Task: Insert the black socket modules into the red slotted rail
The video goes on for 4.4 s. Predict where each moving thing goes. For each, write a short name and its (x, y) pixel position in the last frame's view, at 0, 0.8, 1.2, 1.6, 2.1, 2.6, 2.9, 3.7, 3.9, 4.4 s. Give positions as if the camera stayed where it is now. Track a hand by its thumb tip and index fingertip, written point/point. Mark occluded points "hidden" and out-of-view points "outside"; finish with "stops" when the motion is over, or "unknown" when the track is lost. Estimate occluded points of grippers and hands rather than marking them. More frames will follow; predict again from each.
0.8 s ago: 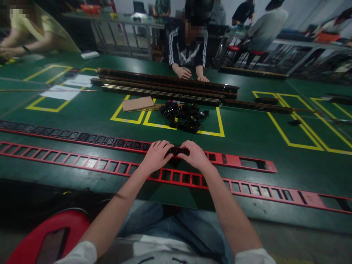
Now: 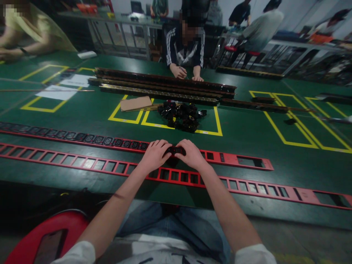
left hand: (169, 153)/(172, 147) (179, 154)/(180, 148) stops
right hand: (176, 154)/(176, 150) (188, 136)/(186, 132) (192, 135)/(192, 131) (190, 136)/(190, 129) (193, 136)/(190, 131) (194, 137)/(190, 128) (192, 137)/(193, 132) (187, 139)/(189, 132) (189, 139)/(188, 131) (191, 136)/(188, 130)

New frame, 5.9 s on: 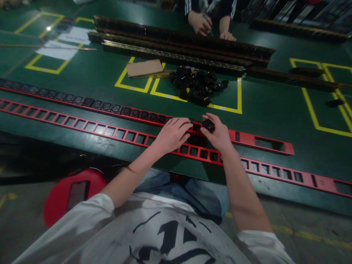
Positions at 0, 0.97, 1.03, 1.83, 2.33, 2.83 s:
smartphone: (78, 195) hidden hidden (121, 189) (123, 191) (125, 190)
black socket module: (208, 125) (205, 127) (205, 127) (204, 127) (198, 128) (198, 130)
right hand: (201, 129)/(204, 114) (199, 131)/(199, 117) (198, 131)/(198, 118) (198, 131)/(198, 118) (192, 135)/(192, 121) (194, 134)/(190, 122)

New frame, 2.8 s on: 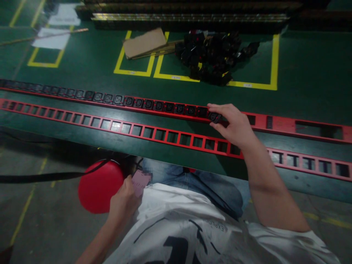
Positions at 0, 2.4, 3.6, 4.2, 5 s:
smartphone: (140, 183) (140, 182) (140, 182) (140, 182) (119, 178)
left hand: (138, 187)/(132, 177) (137, 186)/(133, 178) (138, 186)/(133, 178) (138, 186)/(133, 176) (127, 180)/(116, 173)
right hand: (210, 123)/(205, 108) (208, 115)/(213, 108) (210, 118)/(212, 106) (210, 119)/(211, 107) (210, 115)/(211, 109)

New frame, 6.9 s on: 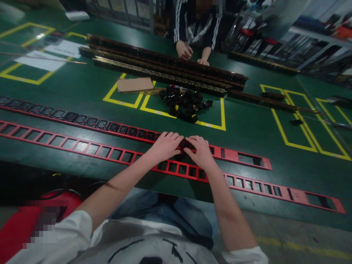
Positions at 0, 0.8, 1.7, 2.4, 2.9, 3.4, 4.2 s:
black socket module: (187, 144) (177, 142) hidden hidden hidden hidden hidden
black socket module: hidden hidden (201, 130) (200, 139) (203, 141) (198, 144) (194, 142)
red slotted rail with sockets: (133, 133) (127, 132) stops
left hand: (181, 150)/(182, 139) (171, 147)/(173, 137) (179, 146)/(181, 139) (180, 146)/(180, 139) (179, 145)/(180, 139) (179, 146)/(180, 139) (79, 216)/(47, 209)
right hand: (186, 147)/(184, 140) (182, 150)/(183, 141) (195, 133)/(197, 125) (197, 139)/(196, 132) (196, 140)/(197, 136) (191, 143)/(193, 141) (188, 145)/(192, 133)

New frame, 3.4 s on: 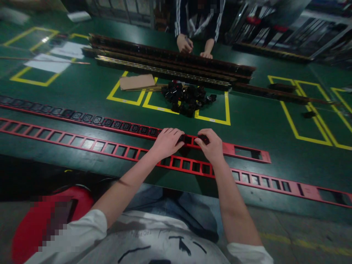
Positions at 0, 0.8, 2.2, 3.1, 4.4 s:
smartphone: (59, 218) (64, 212) (95, 203) (96, 203) (105, 202)
black socket module: (202, 139) (198, 136) (190, 138) (192, 139) (193, 139)
left hand: (184, 141)/(184, 134) (91, 208)/(62, 201) (100, 210)/(87, 198) (100, 209)/(86, 198) (106, 213)/(93, 198)
right hand: (196, 137)/(198, 136) (192, 139)/(196, 128) (185, 142)/(183, 134) (187, 141)/(187, 134) (187, 140)/(187, 135)

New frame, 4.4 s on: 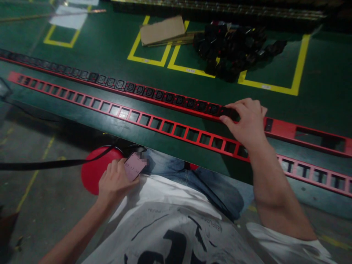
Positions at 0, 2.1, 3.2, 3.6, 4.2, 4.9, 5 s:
smartphone: (134, 166) (106, 169) (103, 172) stops
black socket module: hidden hidden hidden hidden (235, 82) (255, 102) (257, 102)
red slotted rail with sockets: (150, 94) (150, 94) (161, 95) (158, 96) (154, 97) stops
left hand: (136, 174)/(125, 160) (113, 167)/(104, 163) (225, 119)/(226, 110) (226, 118)/(226, 111) (227, 119)/(230, 112) stops
right hand: (222, 115)/(223, 108) (222, 115)/(223, 107) (236, 126)/(240, 113) (235, 127)/(238, 114) (231, 88)/(230, 77) (257, 108)/(248, 95) (258, 108)/(249, 95)

